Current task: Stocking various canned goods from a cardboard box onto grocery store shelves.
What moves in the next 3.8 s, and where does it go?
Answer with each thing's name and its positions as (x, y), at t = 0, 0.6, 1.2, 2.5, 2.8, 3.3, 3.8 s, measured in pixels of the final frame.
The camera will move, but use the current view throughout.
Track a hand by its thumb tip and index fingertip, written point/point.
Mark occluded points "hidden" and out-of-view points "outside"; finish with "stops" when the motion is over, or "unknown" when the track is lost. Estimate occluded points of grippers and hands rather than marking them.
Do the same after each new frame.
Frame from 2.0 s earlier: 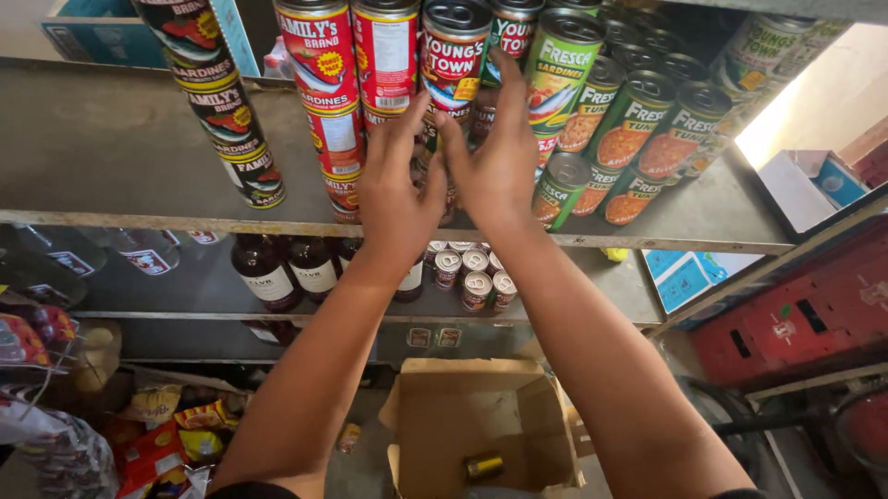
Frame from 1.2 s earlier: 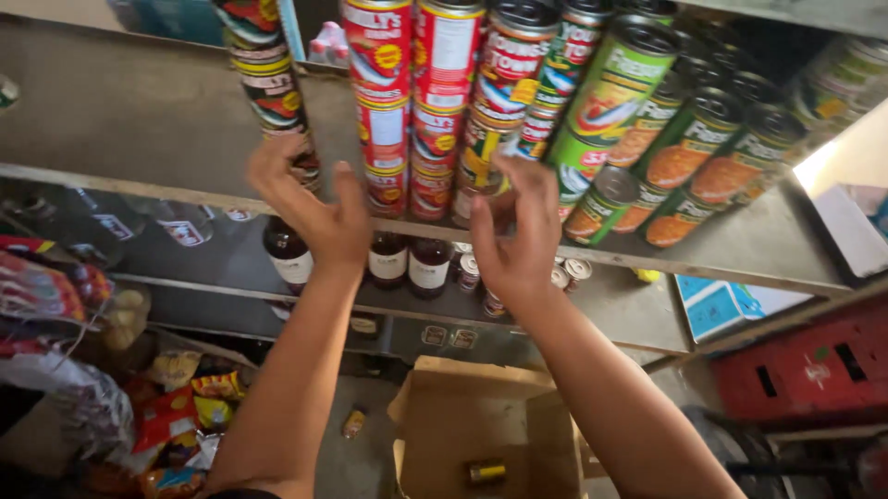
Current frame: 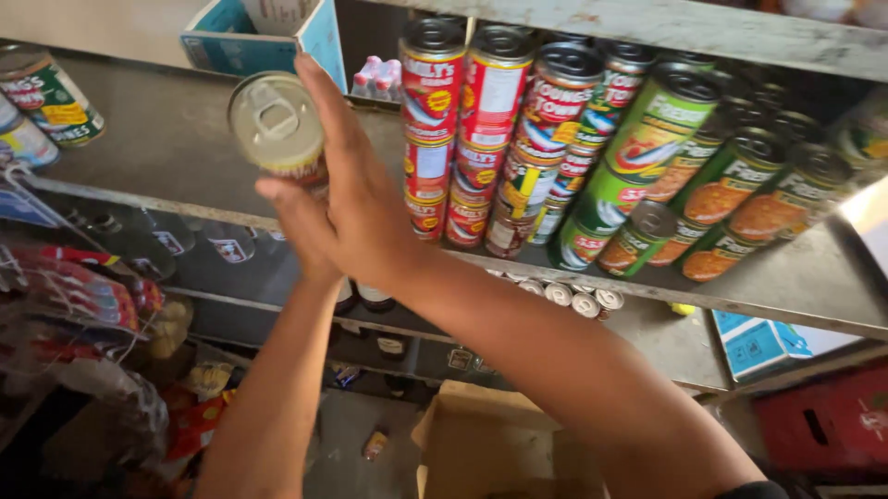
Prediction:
stack of black Family's sardine cans: (284, 141) (789, 327) outside outside outside outside outside
left hand: (298, 175)/(308, 141) (672, 410)/(628, 310) outside (853, 280)/(833, 240) (819, 260)/(809, 238) (812, 252)/(807, 252) (834, 251)/(829, 248)
right hand: (266, 192)/(319, 85) (772, 347)/outside outside outside outside outside outside

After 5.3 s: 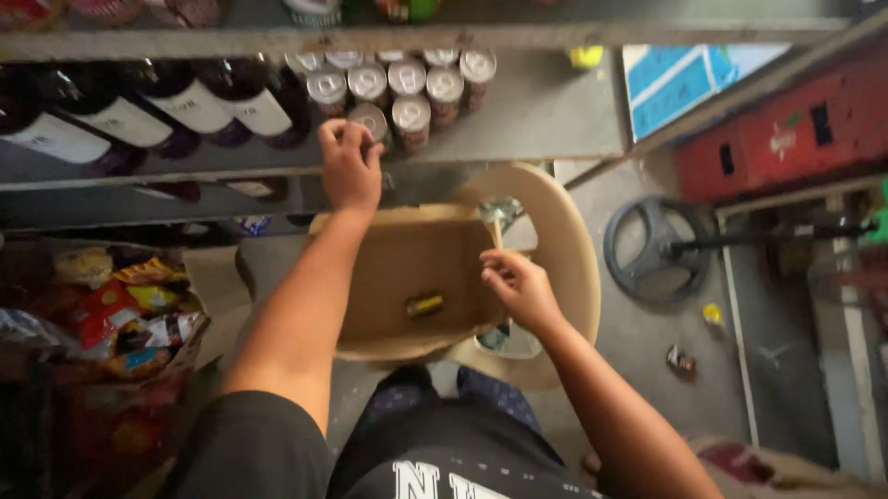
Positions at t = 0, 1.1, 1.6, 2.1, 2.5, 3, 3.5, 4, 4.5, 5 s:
unlabeled gold can: (423, 304) (423, 304) (423, 304) (423, 304) (421, 278) (417, 292) (374, 441) outside (308, 265) (461, 230)
maroon Young's Town sardine can: (368, 128) (491, 310) (477, 295) (485, 295) (463, 295) (463, 296) (469, 365) (454, 434) outside (578, 408)
left hand: (379, 145)/(365, 138) (424, 315)/(420, 308) (428, 309)/(427, 296) (417, 295)/(418, 293) (411, 290)/(409, 279) (427, 302)/(407, 279) (403, 317)/(371, 275) (390, 360)/(336, 275) (281, 198)/(315, 182) (416, 177)/(442, 157)
right hand: (487, 274)/(485, 257) (473, 325)/(489, 299) (461, 311)/(474, 291) (468, 311)/(479, 289) (447, 305)/(460, 283) (446, 301)/(460, 281) (471, 398)/(442, 318) (446, 460)/(429, 359) outside/(395, 418) (528, 430)/(540, 318)

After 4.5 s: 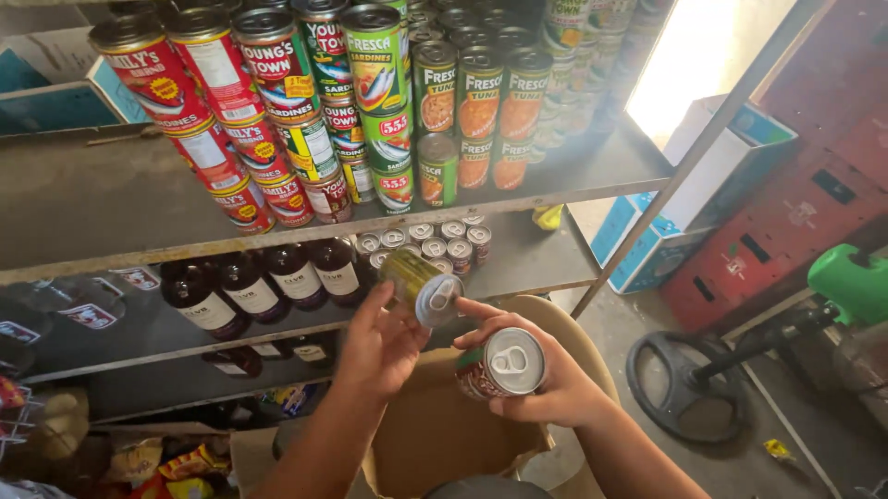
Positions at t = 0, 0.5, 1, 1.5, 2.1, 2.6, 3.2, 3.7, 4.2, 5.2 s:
unlabeled gold can: (419, 286) (487, 257) (539, 239) (479, 139) (474, 102) (459, 114) (444, 110) (445, 107) stops
maroon Young's Town sardine can: (502, 366) (553, 328) (587, 265) (538, 214) (508, 197) (518, 204) (521, 217) (536, 225) (543, 281) (593, 163)
maroon Young's Town sardine can: (449, 264) (449, 264) (449, 264) (449, 264) (449, 264) (449, 264) (449, 264) (449, 264) (443, 267) (475, 265)
left hand: (385, 287)/(399, 280) (453, 262)/(463, 255) (525, 287)/(505, 254) (497, 182)/(439, 146) (493, 142)/(475, 80) (474, 151)/(454, 91) (443, 143)/(443, 89) (465, 150)/(464, 91) (466, 281)/(456, 253) (485, 270)/(452, 248)
right hand: (497, 408)/(473, 342) (546, 362)/(532, 301) (587, 294)/(563, 243) (535, 238)/(524, 187) (501, 219)/(496, 177) (510, 219)/(509, 176) (515, 231)/(512, 192) (530, 238)/(528, 207) (532, 291)/(536, 264) (569, 182)/(588, 144)

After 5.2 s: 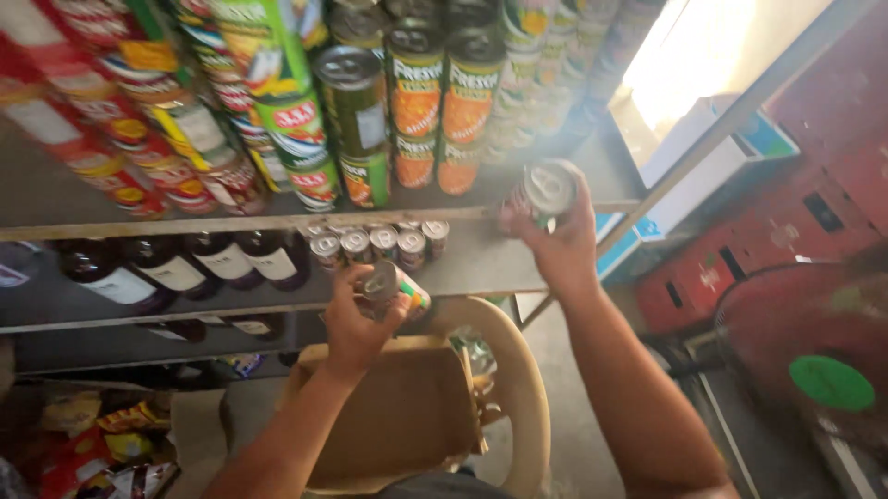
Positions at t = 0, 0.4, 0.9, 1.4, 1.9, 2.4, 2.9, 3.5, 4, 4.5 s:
maroon Young's Town sardine can: (538, 198) (532, 168) (533, 170) (523, 174) (520, 170) (520, 170) (520, 170) (520, 170) (520, 170) (525, 155)
maroon Young's Town sardine can: (394, 291) (438, 250) (552, 105) (545, 112) stops
maroon Young's Town sardine can: (411, 248) hidden hidden hidden hidden (412, 243) (408, 249) (431, 268) (644, 99) (594, 19)
left hand: (404, 299)/(370, 267) (449, 264)/(411, 215) (569, 124)/(551, 78) (558, 116)/(553, 74) (468, 228)/(472, 214) (424, 276)/(420, 242) (420, 271)/(406, 242) (451, 291)/(439, 243) (533, 189)/(506, 123) (536, 172)/(517, 111)
right hand: (506, 217)/(536, 174) (508, 178)/(534, 138) (514, 173)/(536, 124) (523, 160)/(530, 135) (527, 182)/(569, 142) (462, 296)/(471, 277) (437, 319)/(443, 299) (434, 313)/(455, 267) (577, 147)/(609, 130) (550, 78)/(613, 21)

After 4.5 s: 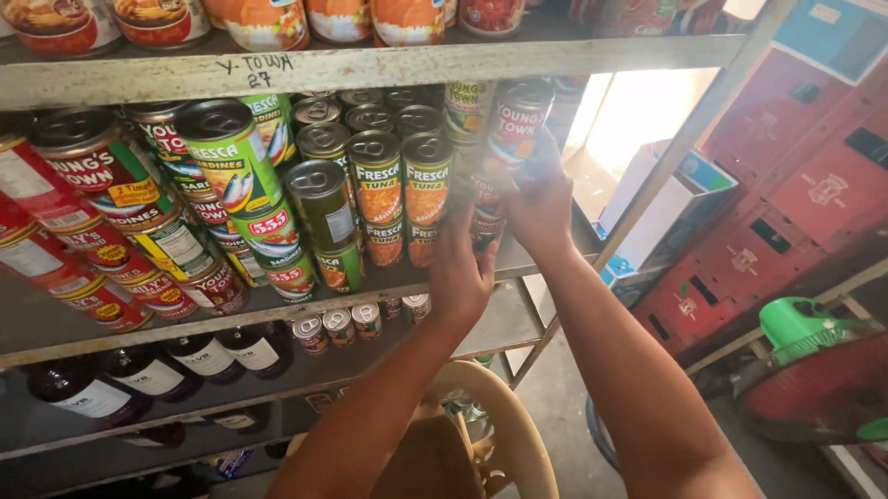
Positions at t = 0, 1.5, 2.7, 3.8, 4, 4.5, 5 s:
maroon Young's Town sardine can: (483, 229) (546, 218) (534, 199) stops
maroon Young's Town sardine can: (493, 183) (561, 167) (557, 154) stops
maroon Young's Town sardine can: (516, 125) (579, 107) stops
maroon Young's Town sardine can: (339, 327) (339, 327) (339, 327) (334, 332) (339, 352) (381, 391) (414, 403)
left hand: (494, 245)/(468, 197) (535, 236)/(525, 196) (539, 267)/(543, 242) (345, 346)/(340, 341) (346, 367)/(343, 359) (334, 344)/(313, 318) (335, 344)/(324, 335)
right hand: (490, 168)/(535, 118) (542, 206)/(576, 173) (554, 234)/(577, 210) (385, 397)/(388, 372) (364, 400)/(375, 356) (369, 414)/(383, 391) (399, 428)/(416, 402)

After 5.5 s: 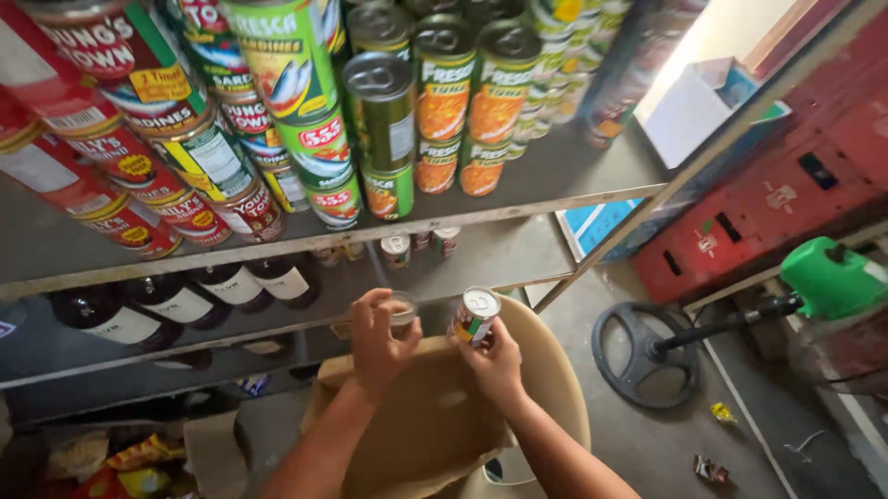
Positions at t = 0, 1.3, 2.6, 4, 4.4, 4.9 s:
maroon Young's Town sardine can: (475, 316) (606, 99) (589, 99) stops
maroon Young's Town sardine can: (397, 316) (560, 153) (556, 161) (556, 161) (559, 146) (562, 149)
maroon Young's Town sardine can: (395, 251) (395, 251) (394, 252) (588, 206) (662, 12) (617, 7)
left hand: (414, 320)/(400, 307) (582, 151)/(563, 96) (413, 275)/(405, 251) (559, 220)/(539, 182) (574, 167)/(535, 126) (568, 171)/(540, 134)
right hand: (455, 344)/(469, 319) (567, 131)/(591, 119) (479, 287)/(483, 274) (560, 246)/(596, 225) (630, 75)/(679, 19) (605, 57)/(641, 29)

